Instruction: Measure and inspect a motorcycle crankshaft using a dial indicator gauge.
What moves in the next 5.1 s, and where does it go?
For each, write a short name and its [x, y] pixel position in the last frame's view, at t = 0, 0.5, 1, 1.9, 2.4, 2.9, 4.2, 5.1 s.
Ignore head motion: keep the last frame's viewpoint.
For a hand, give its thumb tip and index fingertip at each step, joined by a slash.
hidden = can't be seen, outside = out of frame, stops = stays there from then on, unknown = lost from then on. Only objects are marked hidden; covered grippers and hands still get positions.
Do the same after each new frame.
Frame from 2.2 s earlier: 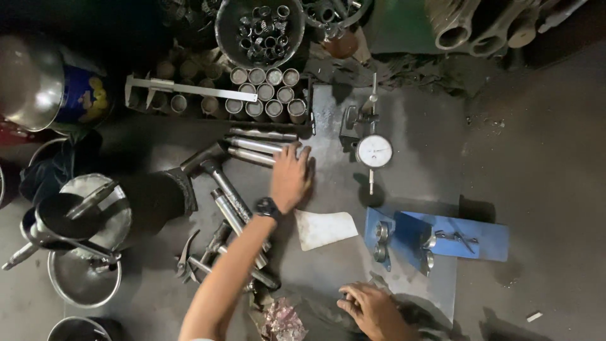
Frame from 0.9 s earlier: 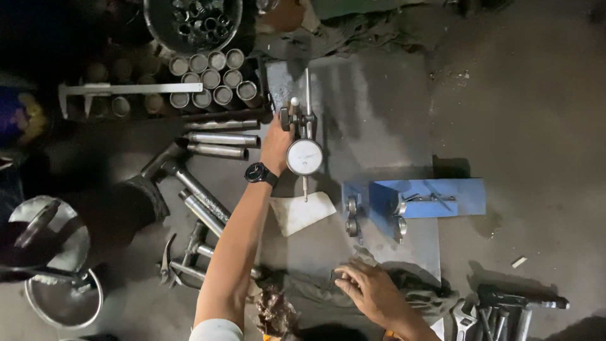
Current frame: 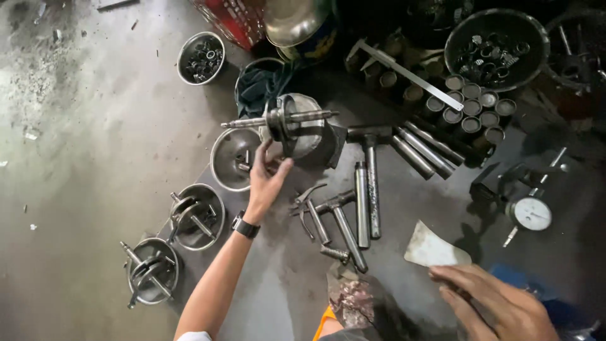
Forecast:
steel motorcycle crankshaft: [280, 120] [262, 130] [527, 271] [526, 257] [491, 245] [517, 278] [525, 266] [519, 262]
blue truing stand with rollers: [535, 296] [535, 296] [535, 296] [535, 296] [535, 296] [535, 296] [567, 293] [562, 290]
left hand: [286, 161]/[268, 140] [261, 129]/[261, 118] [529, 271]/[545, 261] [502, 321]/[544, 321] [470, 245]/[474, 228] [488, 274]/[501, 239] [480, 243]/[486, 237] [480, 244]/[484, 235]
right hand: [448, 301]/[441, 277] [555, 296]/[560, 286] [593, 335]/[584, 291] [594, 298]/[571, 293] [523, 279]/[541, 273] [590, 319]/[573, 318] [500, 273]/[513, 250] [488, 270]/[506, 245]

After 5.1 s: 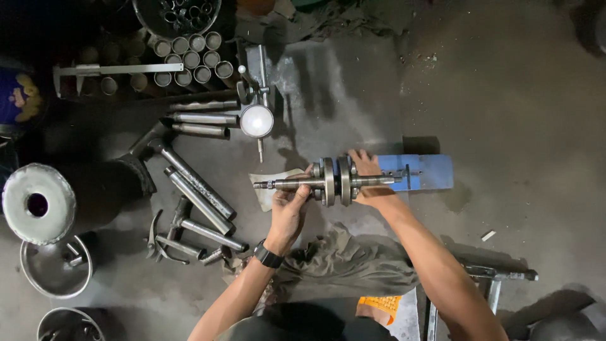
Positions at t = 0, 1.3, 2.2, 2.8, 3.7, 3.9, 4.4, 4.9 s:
steel motorcycle crankshaft: [336, 182] [338, 178] [344, 185] [347, 188] [344, 183] [342, 183] [341, 180] [335, 181]
left hand: [305, 188]/[307, 176] [319, 198]/[319, 186] [322, 203]/[323, 191] [326, 207]/[325, 190] [319, 201]/[320, 189] [311, 200]/[312, 187] [311, 201]/[312, 190] [305, 202]/[306, 191]
right hand: [342, 191]/[342, 162] [394, 166]/[385, 187] [387, 188]/[386, 184] [389, 191]/[388, 185] [385, 186]/[384, 175] [391, 175]/[386, 184] [395, 180]/[388, 159] [347, 195]/[343, 161]

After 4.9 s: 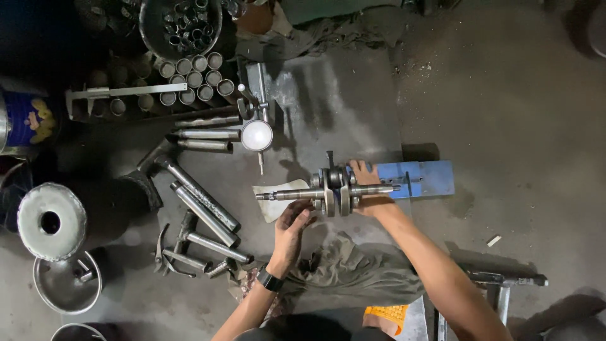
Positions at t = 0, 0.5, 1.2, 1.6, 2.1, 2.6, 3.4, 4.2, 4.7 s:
blue truing stand with rollers: [383, 183] [382, 182] [381, 186] [381, 186] [381, 186] [381, 186] [381, 186] [382, 180] [374, 194]
left hand: [306, 213]/[307, 202] [306, 212]/[309, 202] [317, 217]/[313, 198] [319, 218]/[315, 199] [316, 214]/[313, 196] [316, 214]/[312, 194] [317, 215]/[313, 194] [317, 214]/[312, 196] [312, 215]/[307, 196]
right hand: [349, 205]/[344, 171] [347, 200]/[342, 170] [397, 171]/[384, 193] [378, 192]/[376, 197] [381, 187]/[378, 199] [384, 184]/[379, 190] [379, 194]/[380, 190] [390, 186]/[377, 165] [411, 187]/[430, 197]

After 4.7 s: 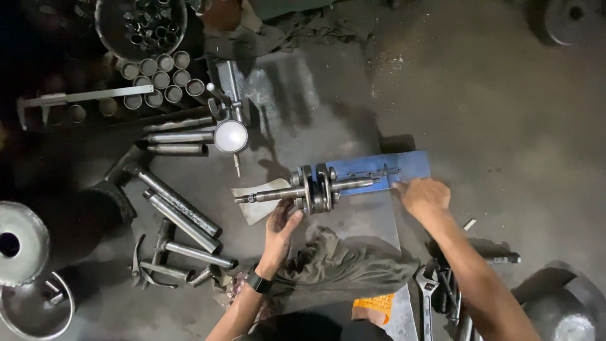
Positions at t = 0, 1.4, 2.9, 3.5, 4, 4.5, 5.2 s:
dial indicator on magnetic stand: [230, 122] [230, 122] [266, 144] [270, 146] [272, 148] [273, 148] [276, 158]
steel motorcycle crankshaft: [315, 189] [268, 195] stops
left hand: [299, 215]/[292, 196] [264, 167]/[272, 169] [273, 132]/[278, 139] [242, 142]/[277, 141] [259, 148]/[266, 145] [268, 144]/[249, 110] [269, 148]/[252, 114]
right hand: [393, 182]/[412, 190] [351, 268]/[353, 255] [304, 290]/[302, 269] [302, 285]/[300, 266] [305, 286]/[304, 266] [306, 286]/[302, 268] [307, 276]/[303, 263]

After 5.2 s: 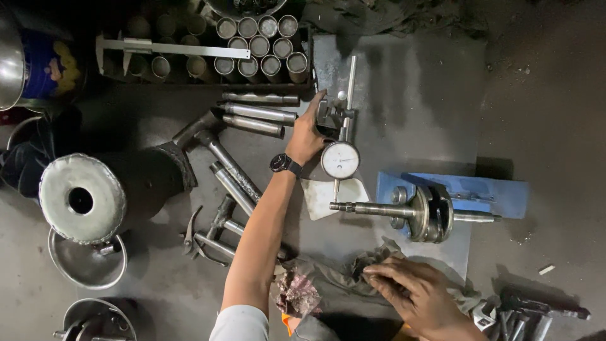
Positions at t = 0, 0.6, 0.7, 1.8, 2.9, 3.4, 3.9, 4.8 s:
dial indicator on magnetic stand: [340, 143] [332, 133] [332, 133] [337, 138] [337, 138] [271, 127] [315, 134] [332, 141]
steel motorcycle crankshaft: [431, 213] [431, 213] [431, 213] [431, 213] [431, 213] [431, 213] [424, 200] [419, 205]
white flat shim sheet: [332, 197] [332, 197] [332, 197] [326, 179] [322, 171] stops
left hand: [333, 130]/[323, 89] [321, 140]/[314, 130] [319, 138]/[315, 136] [345, 125]/[348, 129] [307, 122]/[342, 125] [275, 129]/[282, 120] [308, 110]/[313, 96] [329, 127]/[314, 90]
right hand: [374, 282]/[371, 268] [370, 281]/[361, 265] [368, 283]/[363, 269] [366, 290]/[360, 273] [368, 288]/[363, 272] [477, 179]/[475, 172] [468, 197]/[451, 191] [476, 205]/[469, 213]

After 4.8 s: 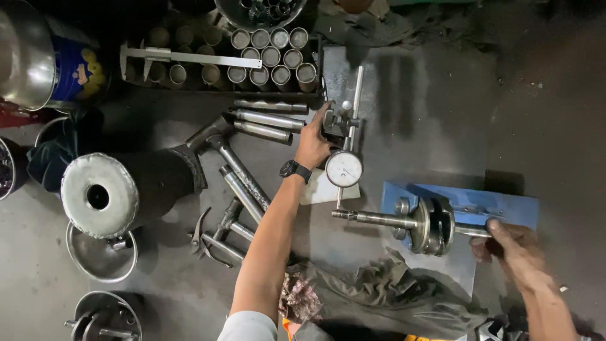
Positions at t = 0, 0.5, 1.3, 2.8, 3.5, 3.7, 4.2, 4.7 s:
steel motorcycle crankshaft: [431, 225] [434, 225] [434, 225] [432, 223] [437, 228] [443, 229] [441, 230] [432, 223]
left hand: [343, 139]/[329, 101] [344, 140]/[332, 101] [343, 137]/[332, 100] [344, 138]/[330, 101] [342, 151]/[321, 112] [339, 199]/[329, 178] [381, 230]/[374, 197] [373, 227]/[363, 197]
right hand: [491, 224]/[483, 232] [482, 238]/[479, 229] [486, 238]/[482, 227] [491, 232]/[482, 219] [489, 240]/[485, 223] [505, 229]/[494, 220] [467, 228]/[470, 214] [455, 209]/[445, 213]

